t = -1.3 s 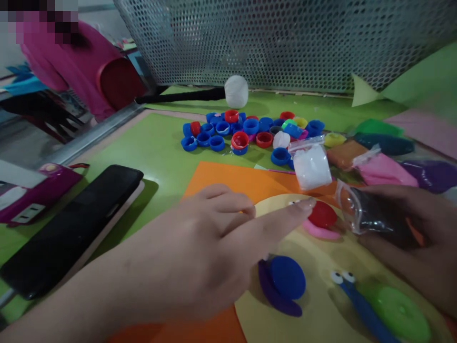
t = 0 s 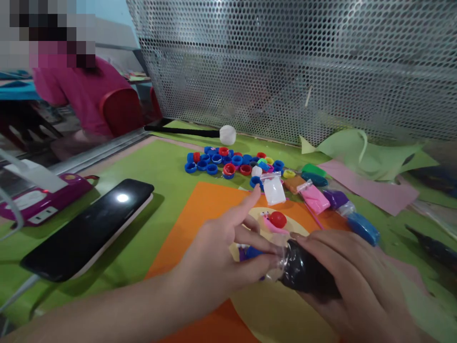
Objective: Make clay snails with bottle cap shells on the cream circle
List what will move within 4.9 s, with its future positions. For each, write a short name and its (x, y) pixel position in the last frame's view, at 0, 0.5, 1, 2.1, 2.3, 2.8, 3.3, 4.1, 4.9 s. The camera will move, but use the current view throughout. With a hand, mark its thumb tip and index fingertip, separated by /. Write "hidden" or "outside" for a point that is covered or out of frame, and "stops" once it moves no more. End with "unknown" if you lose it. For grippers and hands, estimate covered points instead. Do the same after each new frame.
bag of black clay: (307, 270) (301, 272) (323, 230) (312, 215) (311, 215) (315, 226) (308, 264) (299, 265) (318, 214)
left hand: (276, 255)/(267, 188) (269, 257)/(268, 192) (270, 233)/(264, 193) (277, 277)/(285, 208) (277, 284)/(282, 209) (269, 235)/(274, 216) (279, 253)/(294, 257) (275, 252)/(288, 257) (275, 247)/(267, 192)
right hand: (297, 266)/(294, 244) (300, 269)/(294, 248) (311, 232)/(314, 213) (302, 220)/(306, 203) (302, 220)/(306, 204) (305, 228)/(307, 210) (294, 265)/(298, 241) (302, 263)/(294, 242) (307, 218)/(313, 201)

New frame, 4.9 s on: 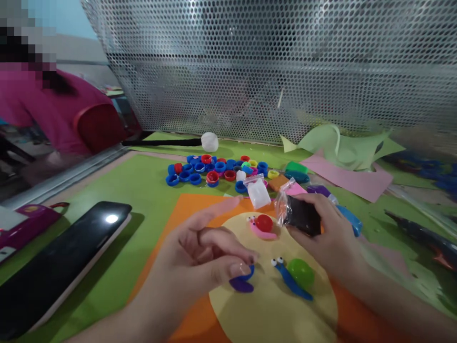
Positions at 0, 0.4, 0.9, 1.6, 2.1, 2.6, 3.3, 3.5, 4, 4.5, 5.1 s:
left hand: (248, 264)/(238, 204) (247, 281)/(239, 209) (241, 281)/(239, 212) (233, 261)/(241, 222) (235, 272)/(243, 228) (232, 270)/(239, 231) (236, 273)/(237, 230) (231, 267)/(237, 231) (238, 268)/(243, 219) (246, 322)/(241, 217) (239, 265)/(252, 210)
right hand: (290, 220)/(293, 202) (287, 220)/(290, 204) (287, 220)/(289, 205) (287, 223)/(287, 206) stops

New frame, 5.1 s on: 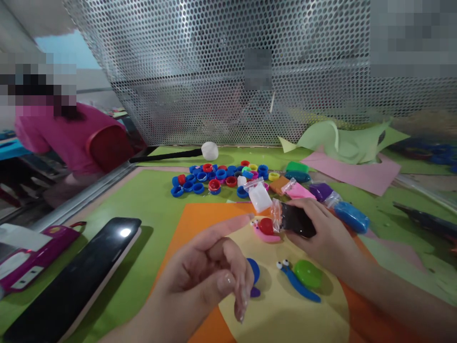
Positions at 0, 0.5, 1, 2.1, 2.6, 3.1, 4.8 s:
left hand: (233, 270)/(244, 217) (225, 238)/(219, 193) (234, 255)/(240, 206) (242, 253)/(260, 222) (217, 257)/(247, 226) (218, 254)/(245, 222) unknown

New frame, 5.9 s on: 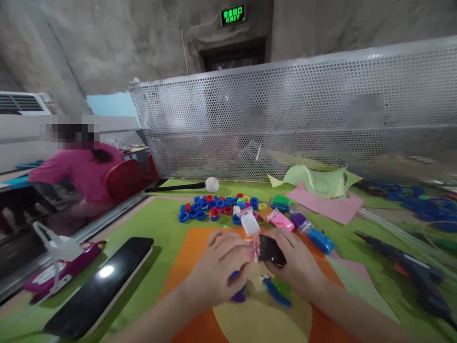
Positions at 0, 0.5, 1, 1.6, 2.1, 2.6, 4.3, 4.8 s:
bag of black clay: (270, 251) (262, 264) (262, 254) (269, 284) (264, 290) (269, 321) (288, 248) (289, 248)
left hand: (248, 264)/(253, 254) (242, 256)/(240, 255) (249, 264)/(243, 288) (255, 268)/(235, 294) (255, 278)/(232, 296) (259, 307)/(235, 325) unknown
right hand: (272, 256)/(262, 238) (264, 266)/(254, 245) (261, 262)/(254, 240) (265, 244)/(273, 262) (251, 268)/(254, 280) (251, 289)/(263, 306) (277, 224)/(282, 237) (278, 224)/(282, 237)

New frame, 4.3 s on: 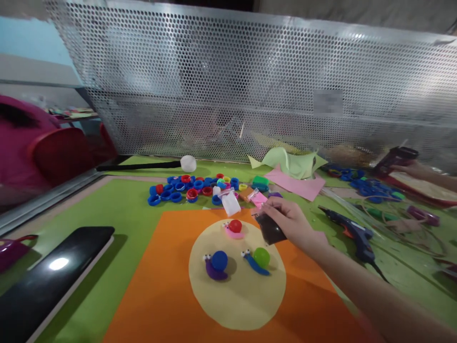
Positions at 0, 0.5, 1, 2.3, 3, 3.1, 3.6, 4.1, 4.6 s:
bag of black clay: (270, 227) (270, 226) (261, 253) (250, 286) (270, 212) (268, 215) (265, 213) (258, 212) (257, 215)
right hand: (261, 204)/(263, 216) (262, 204)/(264, 217) (250, 234)/(251, 251) (247, 250)/(242, 282) (268, 194)/(267, 197) (266, 197)/(265, 198) (266, 201)/(264, 193) (269, 205)/(263, 197) (255, 220)/(254, 208)

